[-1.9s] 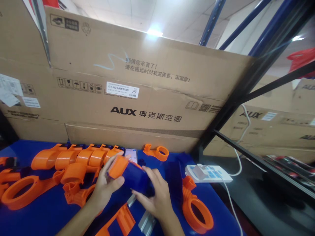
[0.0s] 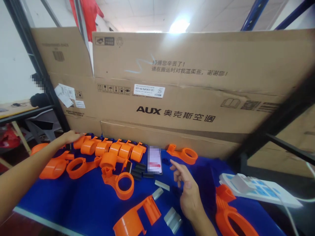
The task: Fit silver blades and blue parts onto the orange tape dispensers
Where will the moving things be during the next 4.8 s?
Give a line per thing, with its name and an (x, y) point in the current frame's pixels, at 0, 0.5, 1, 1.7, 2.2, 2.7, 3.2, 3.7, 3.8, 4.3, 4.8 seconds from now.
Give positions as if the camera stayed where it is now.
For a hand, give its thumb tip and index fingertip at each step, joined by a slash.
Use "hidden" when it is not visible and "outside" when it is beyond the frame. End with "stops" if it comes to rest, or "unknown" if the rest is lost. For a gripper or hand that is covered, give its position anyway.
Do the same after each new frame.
orange tape dispenser: (83, 167) (85, 169) (113, 173) (172, 181) (151, 161) (149, 161) (149, 165) (152, 166) (153, 167) stops
silver blade: (162, 186) (162, 186) (162, 186) (162, 186) (162, 186) (158, 183) (157, 182) (162, 186) (163, 184) (163, 185) (164, 181)
right hand: (188, 178)/(171, 161) (185, 180)/(168, 163) (169, 179)/(160, 169) (183, 165)/(183, 157) (168, 186)/(165, 180) (164, 182)/(162, 184) (161, 183)/(160, 184) (160, 185)/(165, 187) (161, 184)/(165, 186) (162, 188)/(159, 186) (164, 179)/(161, 179)

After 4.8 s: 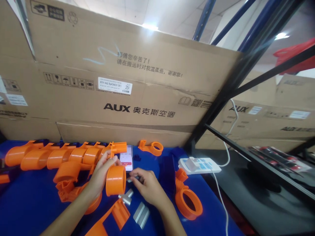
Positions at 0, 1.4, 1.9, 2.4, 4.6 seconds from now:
orange tape dispenser: (116, 172) (117, 193) (116, 194) (113, 194) (109, 180)
silver blade: (132, 179) (142, 162) (143, 162) (143, 163) hidden
left hand: (117, 156)/(115, 158) (125, 163)/(126, 159) (126, 163)/(127, 168) (123, 163)/(122, 177) (113, 154)/(110, 165)
right hand: (132, 177)/(130, 177) (144, 164)/(144, 161) (145, 164)/(145, 160) (146, 163)/(146, 160) (128, 182)/(124, 177)

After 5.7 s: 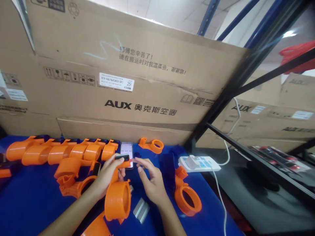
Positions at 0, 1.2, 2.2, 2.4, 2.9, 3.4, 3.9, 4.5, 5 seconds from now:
orange tape dispenser: (118, 191) (111, 187) (119, 197) (121, 200) (123, 198) (126, 198) (123, 196) (119, 193) (113, 205)
black plastic insert: (122, 158) (118, 154) (125, 162) (128, 165) (126, 164) (126, 165) (123, 161) (121, 162) (122, 168)
small blue side cap: hidden (148, 176) (140, 167) (139, 166) (136, 165) (136, 163) (132, 162) (128, 165) (129, 173)
left hand: (124, 158)/(125, 161) (118, 153)/(120, 162) (128, 161)/(129, 160) (131, 166)/(132, 162) (131, 164)/(131, 161) (132, 168)/(131, 162) (129, 165)/(129, 160) (124, 164)/(127, 156) (125, 168)/(127, 152)
right hand: (140, 166)/(135, 159) (146, 176)/(144, 176) (140, 167)/(138, 156) (140, 168)/(136, 155) (138, 171)/(138, 152) (140, 169)/(138, 155) (135, 171)/(132, 159) (133, 175)/(129, 162) (132, 176)/(130, 157)

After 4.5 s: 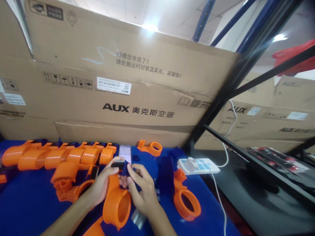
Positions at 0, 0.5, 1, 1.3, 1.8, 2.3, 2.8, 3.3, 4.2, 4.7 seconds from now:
orange tape dispenser: (117, 197) (110, 209) (120, 186) (120, 184) (112, 174) (109, 172) (104, 173) (113, 180) (133, 195) (134, 197)
orange tape dispenser: (96, 229) (96, 229) (96, 229) (96, 229) (96, 229) (96, 229) (107, 208) (109, 206) stops
black plastic insert: (118, 165) (119, 172) (134, 165) (132, 169) hidden hidden hidden hidden hidden (118, 180)
small blue side cap: (126, 168) (127, 177) (134, 176) (133, 181) (106, 148) (100, 146) (95, 145) (103, 153) (119, 167) (125, 185)
translucent blue cover: (166, 172) (166, 172) (166, 172) (166, 172) (166, 172) (166, 172) (166, 172) (162, 179) (142, 169) (140, 174)
left hand: (122, 167)/(125, 159) (123, 172)/(125, 155) (130, 180)/(130, 161) (129, 182)/(129, 161) (109, 152)/(118, 152) (104, 150)/(111, 151) (95, 147)/(108, 151) unknown
right hand: (131, 178)/(126, 166) (129, 179)/(128, 160) (138, 177)/(144, 160) (136, 181)/(141, 163) (146, 161)/(145, 156) (119, 199)/(118, 182) (121, 190)/(121, 184) (168, 162)/(175, 155) (144, 169)/(144, 163) (142, 178)/(137, 165)

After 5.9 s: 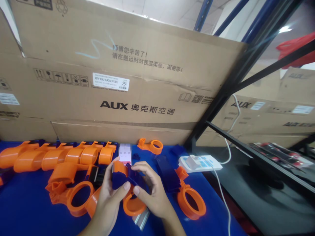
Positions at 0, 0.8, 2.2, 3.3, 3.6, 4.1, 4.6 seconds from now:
orange tape dispenser: (128, 188) (120, 175) (119, 175) (124, 176) (122, 176) (121, 175) (130, 176)
small blue side cap: (119, 180) hidden hidden hidden hidden hidden (125, 183)
translucent blue cover: (138, 178) (131, 189) (130, 192) (128, 199) (126, 197) (126, 197) (142, 178)
left hand: (127, 180)/(116, 160) (124, 180)/(115, 163) (122, 179)/(115, 165) (119, 185)/(114, 172) (119, 183)/(114, 173) (119, 181)/(115, 172) (124, 185)/(119, 158)
right hand: (134, 186)/(132, 166) (123, 199)/(132, 178) (124, 198)/(129, 179) (125, 203)/(127, 189) (124, 204)/(127, 188) (124, 203)/(126, 186) (141, 189)/(140, 166)

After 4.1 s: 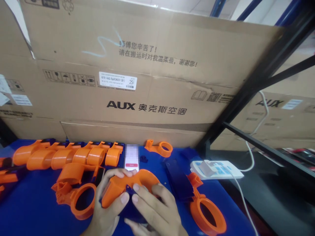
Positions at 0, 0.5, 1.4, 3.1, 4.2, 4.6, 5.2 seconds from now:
orange tape dispenser: (128, 184) (138, 187) (142, 204) hidden outside stops
orange tape dispenser: hidden (103, 212) (103, 212) (103, 212) (103, 224) (149, 231) (113, 168)
silver blade: hidden hidden hidden (145, 211) (142, 191) hidden hidden
small blue side cap: hidden (132, 192) (135, 182) hidden hidden hidden hidden
translucent blue cover: (133, 207) (151, 186) (150, 183) hidden hidden hidden hidden
left hand: (125, 188)/(122, 178) (131, 194)/(126, 162) (136, 191)/(126, 160) unknown
right hand: (131, 214)/(133, 195) (150, 199)/(149, 173) (153, 190)/(143, 171) (155, 200)/(134, 196) (135, 187)/(133, 170) (153, 171)/(145, 172) (136, 183)/(134, 175)

